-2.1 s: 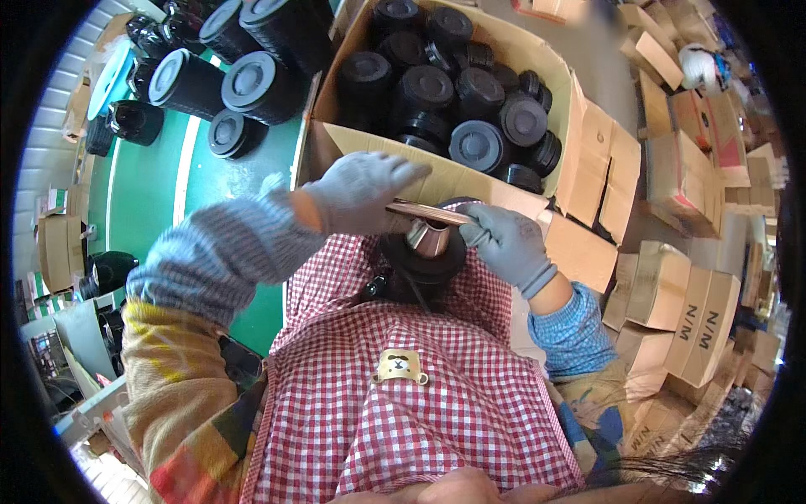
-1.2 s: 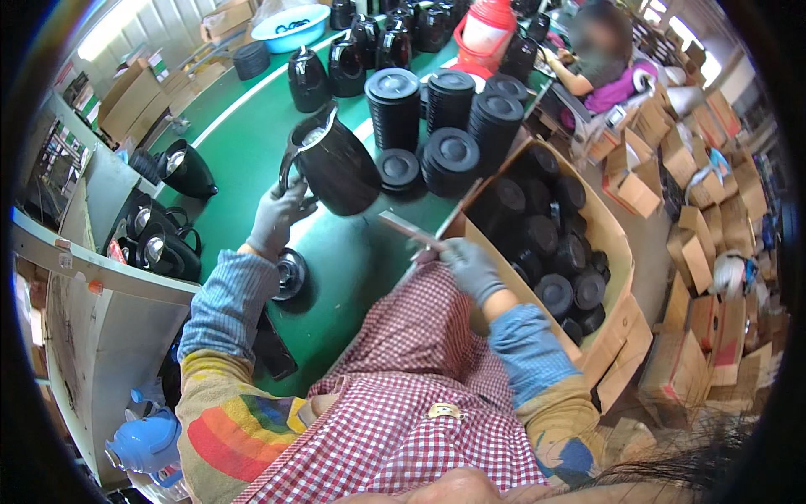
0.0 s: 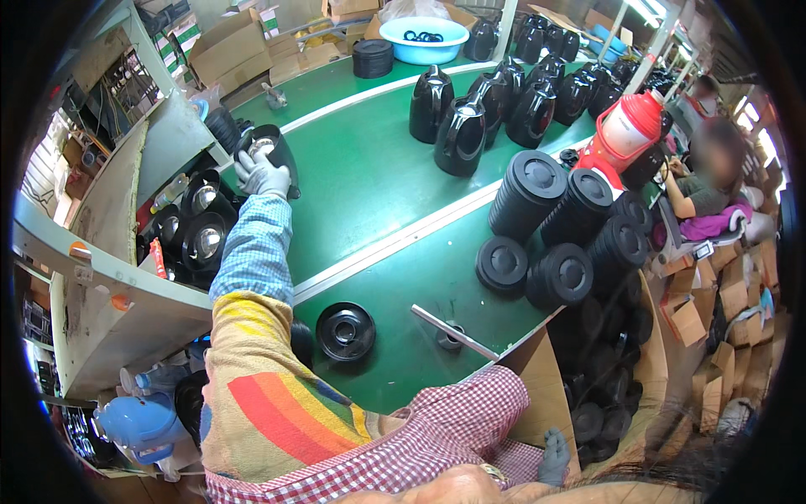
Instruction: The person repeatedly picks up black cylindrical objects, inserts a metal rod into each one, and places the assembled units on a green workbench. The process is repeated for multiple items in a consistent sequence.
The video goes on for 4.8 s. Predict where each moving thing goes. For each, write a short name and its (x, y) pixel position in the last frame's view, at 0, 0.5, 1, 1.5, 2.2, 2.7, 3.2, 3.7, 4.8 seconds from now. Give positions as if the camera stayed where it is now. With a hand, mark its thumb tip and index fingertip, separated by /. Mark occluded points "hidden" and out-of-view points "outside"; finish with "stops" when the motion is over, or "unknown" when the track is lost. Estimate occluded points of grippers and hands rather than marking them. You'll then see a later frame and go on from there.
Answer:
black thermos jug: (268, 157) (439, 239) (514, 493) (511, 486) (538, 483) (534, 495) outside (512, 497) outside
round black base cap: (569, 273) (569, 273) (569, 273) (569, 273) (568, 257) (569, 476) (529, 493) (527, 486) (537, 489)
left hand: (281, 168)/(260, 151) (391, 266)/(396, 252) (510, 444)/(526, 458) (523, 439)/(536, 445) (546, 270)/(560, 253) (552, 461)/(566, 446) (539, 475)/(541, 474) (530, 471)/(537, 467) (522, 483)/(561, 449)
right hand: (552, 437)/(552, 430) (568, 442)/(572, 426) outside/(554, 478) outside/(548, 491) (539, 472)/(551, 452) (600, 481)/(577, 447) (534, 490)/(533, 489) (529, 481)/(532, 485) outside/(539, 473)

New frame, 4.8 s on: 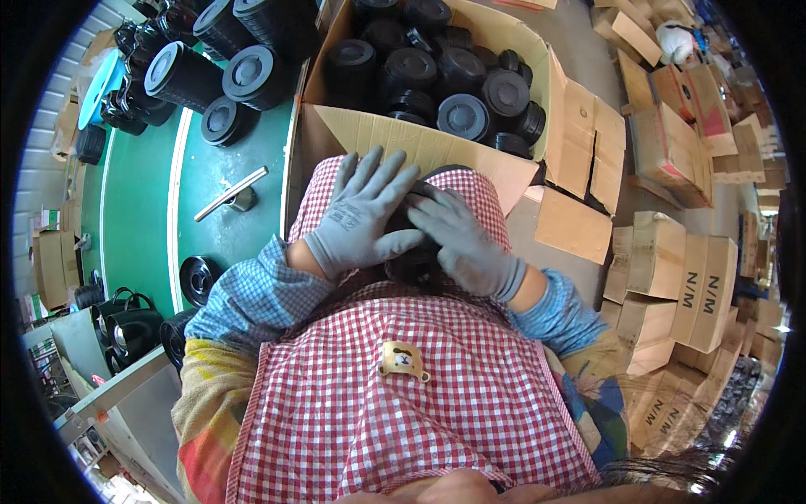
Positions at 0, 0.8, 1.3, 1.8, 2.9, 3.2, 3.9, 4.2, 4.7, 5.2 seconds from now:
metal T-handle wrench: (236, 195) (236, 195) (236, 195) (236, 195) (236, 195) (236, 195) (236, 195) (236, 195) (236, 195) (246, 168)
black thermos jug: (413, 258) (417, 242) (411, 241) (395, 255) (409, 239) (412, 255) (407, 281) (420, 266) (399, 245) (400, 217)
round black base cap: (414, 223) (418, 219) (416, 217) (402, 217) (412, 210) (412, 214) (407, 233) (423, 238) (414, 212) (409, 219)
left hand: (414, 231)/(405, 161) (404, 201)/(413, 178) (415, 192)/(430, 176) (445, 186)/(436, 181) (419, 150)/(420, 145) (393, 255)/(408, 210) (401, 205)/(415, 186) (430, 218)/(452, 210) (430, 167)/(422, 158) (225, 195)/(220, 192)
right hand: (437, 252)/(412, 204) (418, 211)/(411, 160) (426, 260)/(398, 189) (400, 273)/(364, 236) (423, 259)/(399, 196) (422, 263)/(414, 200) (436, 302)/(447, 245) (454, 295)/(413, 226) (405, 268)/(380, 214) (450, 181)/(446, 132)

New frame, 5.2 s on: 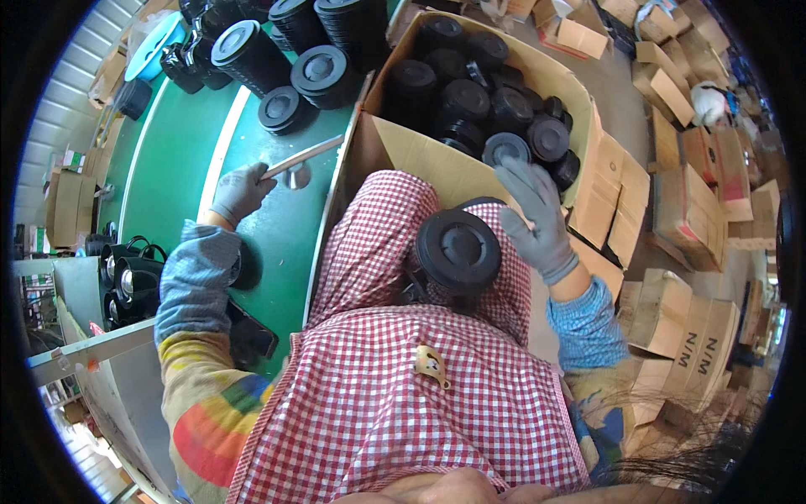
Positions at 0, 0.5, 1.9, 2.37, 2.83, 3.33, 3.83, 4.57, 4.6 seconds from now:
metal T-handle wrench: (297, 163) (469, 228) (443, 212) (451, 210) (454, 221) (464, 229) (478, 222) (440, 218) (440, 214)
left hand: (272, 184)/(266, 179) (435, 230)/(444, 204) (453, 179)/(443, 189) (527, 293)/(538, 271) (533, 278)/(524, 264) (493, 284)/(491, 276) (477, 257)/(465, 252) (460, 230)/(435, 226) (460, 228)/(436, 223)
right hand: (498, 213)/(501, 169) (496, 244)/(478, 205) (498, 243)/(437, 191) (561, 164)/(463, 157) (450, 162)/(432, 209) (471, 170)/(461, 202) (474, 240)/(477, 199) (462, 234)/(455, 203) (463, 232)/(456, 201)

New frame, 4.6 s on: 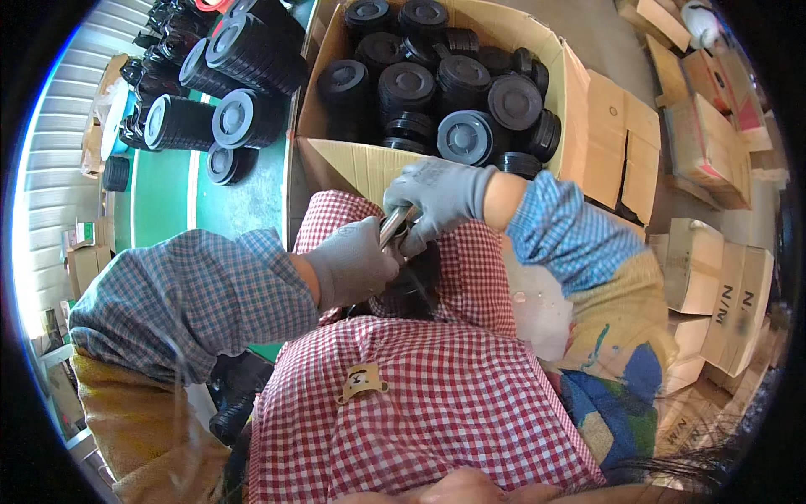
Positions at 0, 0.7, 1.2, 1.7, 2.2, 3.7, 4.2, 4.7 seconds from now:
metal T-handle wrench: (395, 227) (400, 227) (396, 219) (477, 206) (266, 183) (242, 232) stops
black thermos jug: (407, 280) (407, 280) (407, 280) (375, 256) (159, 229) (145, 157) stops
black thermos jug: hidden hidden hidden hidden (124, 331) (142, 312) (105, 244) (357, 369)
round black base cap: (408, 255) (408, 255) (408, 255) (375, 216) hidden hidden hidden hidden
left hand: (394, 257)/(374, 251) (370, 246)/(389, 222) (378, 212)/(392, 171) (348, 308)/(353, 303) (173, 255)/(172, 252) (139, 303)/(134, 304) (121, 262)/(117, 257) (321, 347)/(322, 341)
right hand: (406, 254)/(400, 216) (415, 247)/(407, 219) (417, 229)/(419, 198) (492, 221)/(490, 204) (305, 201)/(297, 170) (500, 214)/(508, 193) (391, 179)/(379, 151) (402, 306)/(387, 266)

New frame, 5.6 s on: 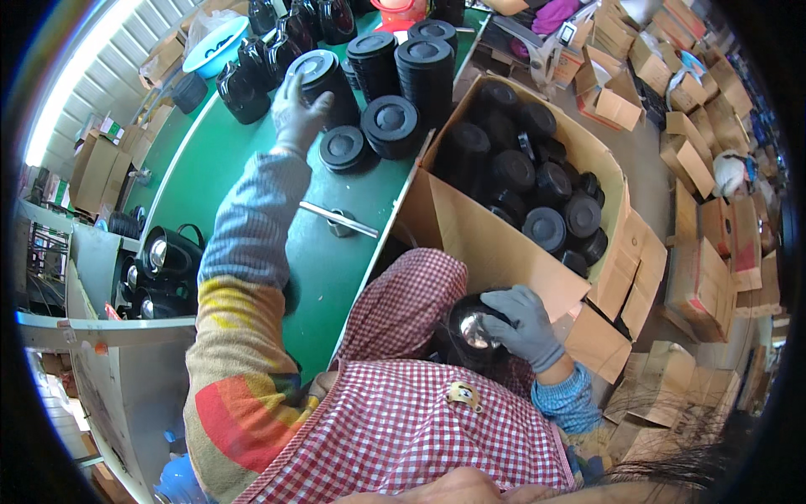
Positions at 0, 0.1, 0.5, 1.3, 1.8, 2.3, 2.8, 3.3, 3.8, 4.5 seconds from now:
black thermos jug: (476, 334) (479, 331) (483, 326) (478, 358) (478, 353) (483, 356) (479, 354) (474, 354) (473, 350) (490, 348)
round black base cap: (312, 68) (312, 68) (342, 48) (493, 339) (493, 333) (497, 334) (496, 329) (491, 326) (490, 326) (500, 329)
left hand: (338, 98)/(309, 74) (329, 88)/(300, 63) (340, 79)/(336, 57) (487, 315)/(503, 317) (486, 316)/(498, 317) (483, 352)/(494, 325) (489, 340)/(500, 313) (478, 341)/(494, 317) (475, 332)/(495, 288) (490, 355)/(505, 286)
right hand: (487, 322)/(491, 302) (502, 310)/(501, 292) (540, 280)/(539, 260) (513, 346)/(502, 335) (511, 336)/(501, 334) (510, 332)/(494, 319) (503, 350)/(504, 311) (492, 360)/(496, 321) (494, 346)/(498, 314) (519, 347)/(510, 304)

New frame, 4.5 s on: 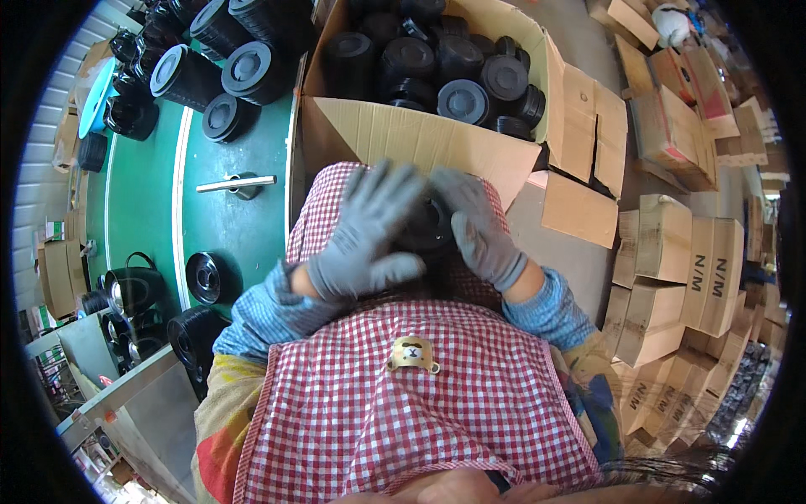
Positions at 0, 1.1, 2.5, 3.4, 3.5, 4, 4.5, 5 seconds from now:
metal T-handle wrench: (238, 184) (238, 184) (255, 155) (429, 208) (424, 209) (428, 216) (402, 186) (403, 184)
left hand: (421, 257)/(412, 173) (428, 200)/(443, 181) (240, 176)/(235, 175) (427, 252)/(438, 194) (420, 251)/(428, 201) (405, 228)/(423, 204) (416, 168)/(403, 173) (487, 282)/(487, 251)
right hand: (447, 237)/(427, 191) (439, 264)/(394, 212) (436, 176)/(430, 128) (438, 183)/(414, 176) (438, 184)/(414, 179) (454, 225)/(452, 206) (432, 280)/(378, 195) (497, 123)/(385, 133)

